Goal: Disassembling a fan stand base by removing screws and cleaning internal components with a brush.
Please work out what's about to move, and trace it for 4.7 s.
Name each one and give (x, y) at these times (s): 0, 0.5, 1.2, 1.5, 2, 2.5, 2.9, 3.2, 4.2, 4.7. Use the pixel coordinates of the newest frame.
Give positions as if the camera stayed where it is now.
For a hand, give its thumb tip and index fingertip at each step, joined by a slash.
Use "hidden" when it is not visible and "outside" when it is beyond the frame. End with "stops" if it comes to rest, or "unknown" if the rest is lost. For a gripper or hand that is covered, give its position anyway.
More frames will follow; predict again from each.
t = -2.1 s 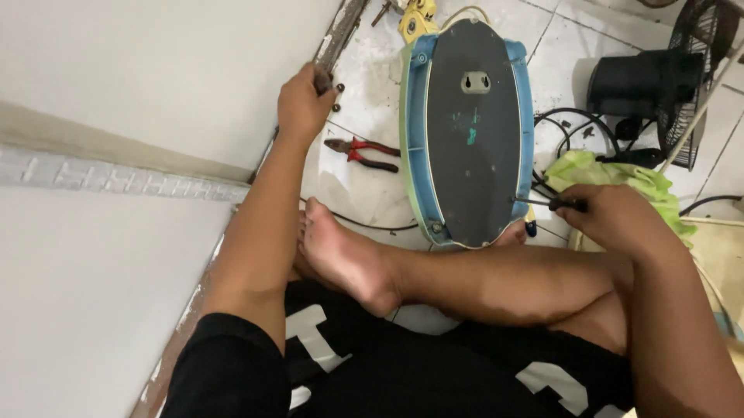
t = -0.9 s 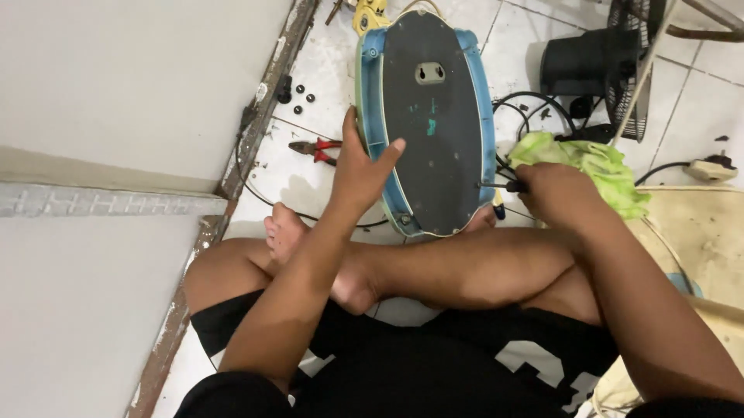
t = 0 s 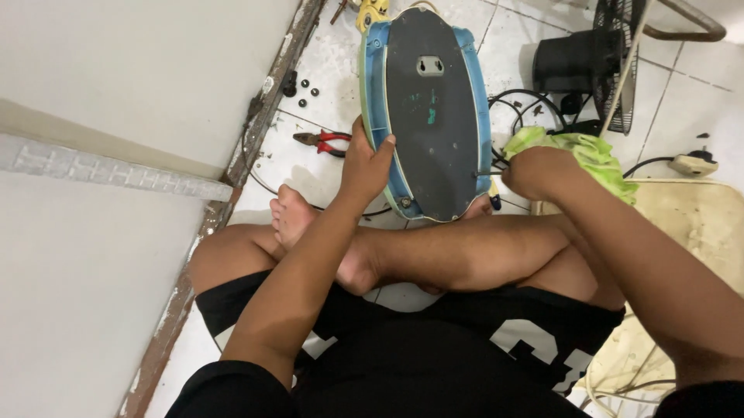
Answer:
black-handled screwdriver: (500, 173) (504, 174) (509, 171) (512, 173) (504, 177) (502, 176) (503, 176) (532, 179) (503, 159) (475, 191)
left hand: (392, 135)/(366, 113) (391, 134)/(365, 112) (395, 134)/(367, 112) (390, 142)/(368, 113) (394, 137)/(368, 113) (395, 138)/(369, 115) (396, 138)/(370, 116) (395, 137)/(369, 115) (398, 137)/(364, 111) (446, 175)/(450, 164)
right hand: (508, 179)/(526, 180) (511, 184)/(535, 171) (528, 178)/(526, 165) (526, 158)/(549, 179) (512, 181)/(533, 184) (511, 179)/(522, 175) (512, 170)/(514, 173) (508, 172)/(509, 174) (495, 176)/(500, 167) (454, 176)/(451, 163)

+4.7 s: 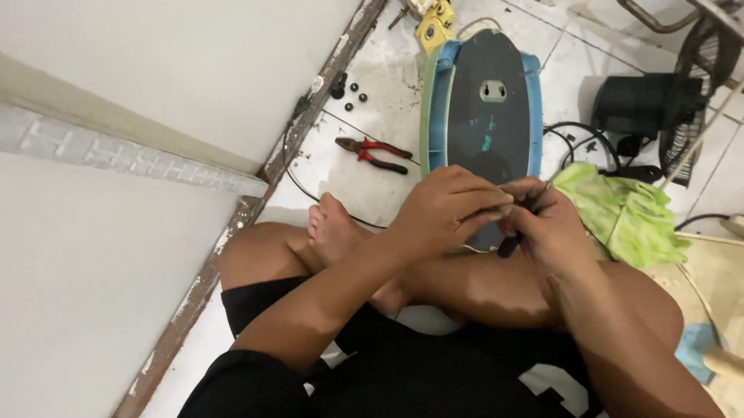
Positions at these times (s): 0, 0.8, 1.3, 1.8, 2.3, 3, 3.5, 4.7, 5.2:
black-handled screwdriver: (521, 226) (567, 168) (557, 167) (561, 157) (613, 182) (596, 179) (593, 188) (630, 178) (625, 174)
dark grey oval cover plate: (488, 137) (488, 137) (488, 137) (513, 131) (536, 81) outside (535, 45) (636, 29) (627, 28)
blue curved plastic trim: (437, 145) (437, 145) (437, 145) (437, 145) (437, 145) (437, 145) (437, 145) (396, 139) (408, 142)
left hand: (502, 212)/(509, 201) (345, 101)/(350, 92) (458, 41)/(456, 23) (506, 50)/(495, 45) (486, 8)/outside (158, 21)/outside outside (389, 120)/(388, 91) (403, 120)/(402, 91)
right hand: (501, 208)/(499, 194) (550, 175)/(556, 165) (539, 175)/(542, 163) (543, 163)/(546, 151) (635, 133)/(631, 123) (614, 126)/(613, 115) (608, 152)/(601, 137) (674, 142)/(676, 121) (662, 139)/(672, 121)

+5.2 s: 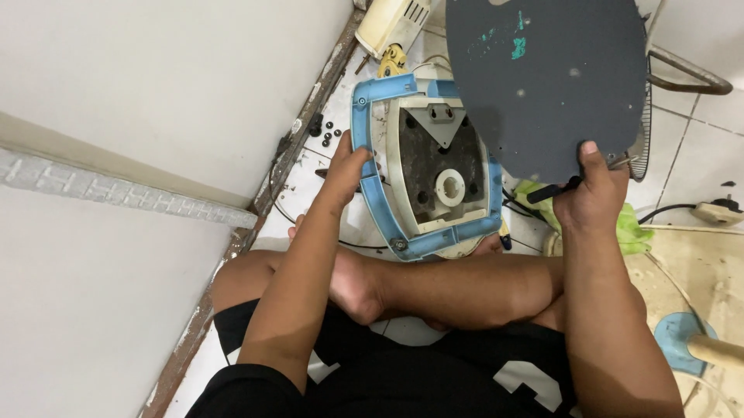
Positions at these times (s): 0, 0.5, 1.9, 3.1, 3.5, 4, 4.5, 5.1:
black-handled screwdriver: (567, 186) (558, 189) (539, 210) (627, 163) (612, 211) hidden hidden hidden
dark grey oval cover plate: (544, 60) (530, 63) (501, 94) (549, 130) (540, 125) stops
blue curved plastic trim: (369, 174) (303, 158) (348, 181) (453, 113) (495, 108) (549, 82) (501, 126) (480, 131)
blue curved plastic trim: (494, 180) (494, 180) (494, 180) (494, 180) (494, 180) (494, 180) (494, 180) (492, 155)
left hand: (365, 155)/(365, 130) (287, 129)/(291, 110) (345, 154)/(335, 138) (433, 77)/(427, 41) (470, 103)/(469, 81) (439, 107)/(422, 69) (413, 141)/(389, 117) (386, 150)/(370, 119)
right hand: (591, 151)/(600, 134) (580, 154)/(586, 133) (555, 174)/(563, 160) (610, 167)/(616, 159) (619, 167)/(600, 153) (608, 163)/(628, 153) (574, 178)/(593, 169) (505, 176)/(520, 164)

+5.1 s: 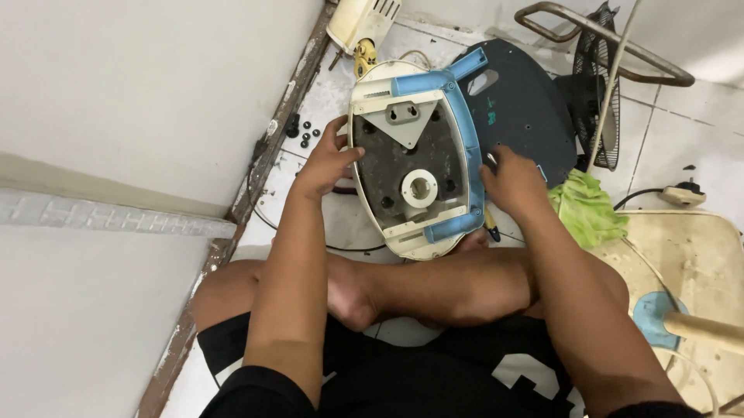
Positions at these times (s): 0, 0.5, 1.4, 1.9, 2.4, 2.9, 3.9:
blue curved plastic trim: (472, 153) (478, 156) (526, 139) (493, 159) stops
cream slotted plastic panel: (389, 89) (389, 89) (389, 89) (374, 94) (364, 86) (367, 92) (464, 69)
left hand: (363, 150)/(345, 119) (362, 154)/(344, 120) (365, 154)/(350, 109) (367, 164)/(349, 112) (361, 163)/(345, 113) (361, 163)/(345, 113) (365, 154)/(366, 101)
right hand: (483, 170)/(496, 157) (491, 162)/(497, 154) (538, 156)/(548, 144) (430, 113)/(421, 98) (433, 104)/(427, 92) (427, 103)/(426, 99) (485, 127)/(487, 127)

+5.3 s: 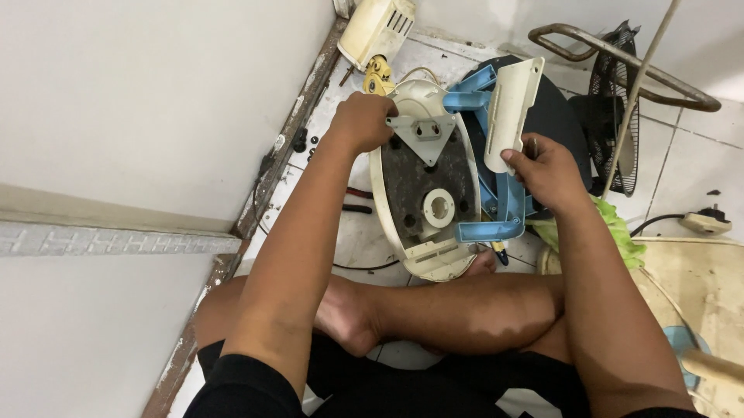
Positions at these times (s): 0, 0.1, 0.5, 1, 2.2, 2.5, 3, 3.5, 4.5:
cream slotted plastic panel: (513, 114) (512, 114) (510, 115) (517, 110) (517, 111) (516, 110) (520, 108) (527, 104) (490, 119)
triangular metal bracket: (427, 136) (426, 135) (426, 137) (426, 138) (425, 136) (428, 138) (427, 141) (407, 93) (362, 165)
left hand: (389, 131)/(391, 117) (388, 131)/(391, 118) (382, 129)/(392, 119) (388, 128)/(390, 120) (389, 134)/(390, 118) (405, 132)/(392, 121) (399, 128)/(391, 126) (371, 84)/(366, 80) (333, 173)/(337, 178)
right hand: (509, 152)/(510, 151) (509, 153)/(510, 152) (506, 154)/(510, 154) (508, 153)/(507, 148) (507, 151)/(510, 148) (509, 150)/(510, 148) (511, 149)/(513, 147) (518, 148)/(517, 141) (491, 159)/(495, 156)

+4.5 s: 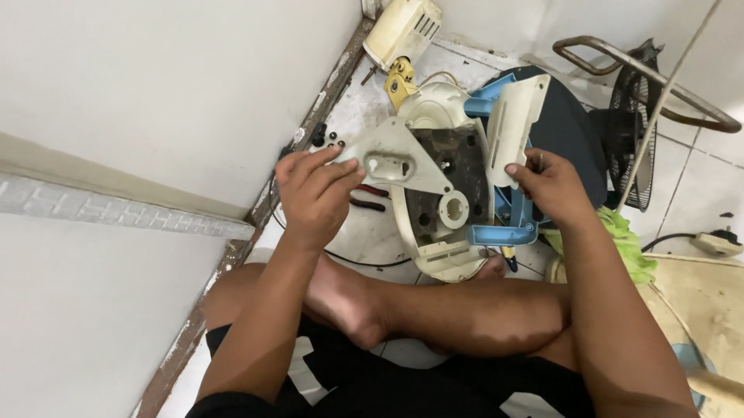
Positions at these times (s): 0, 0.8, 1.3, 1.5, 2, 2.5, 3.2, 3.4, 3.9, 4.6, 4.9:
cream slotted plastic panel: (515, 128) (339, 221) (335, 234) (327, 242) stops
triangular metal bracket: (393, 163) (285, 167) (289, 168) (294, 172) (311, 181) stops
left hand: (362, 169)/(365, 174) (258, 196)/(258, 194) (256, 199)/(261, 194) (259, 201)/(264, 195) (274, 204)/(282, 204) (280, 205)/(286, 203) (280, 204)/(287, 203) (277, 207)/(284, 205) (283, 205)/(290, 203) stops
right hand: (513, 168)/(516, 165) (358, 247)/(365, 246) (356, 258)/(357, 241) (356, 274)/(356, 254) (520, 266)/(548, 269) (504, 260)/(517, 250) (422, 182)/(421, 126) (427, 187)/(418, 128) (426, 190)/(419, 132) (430, 186)/(443, 183) (422, 187)/(416, 185)

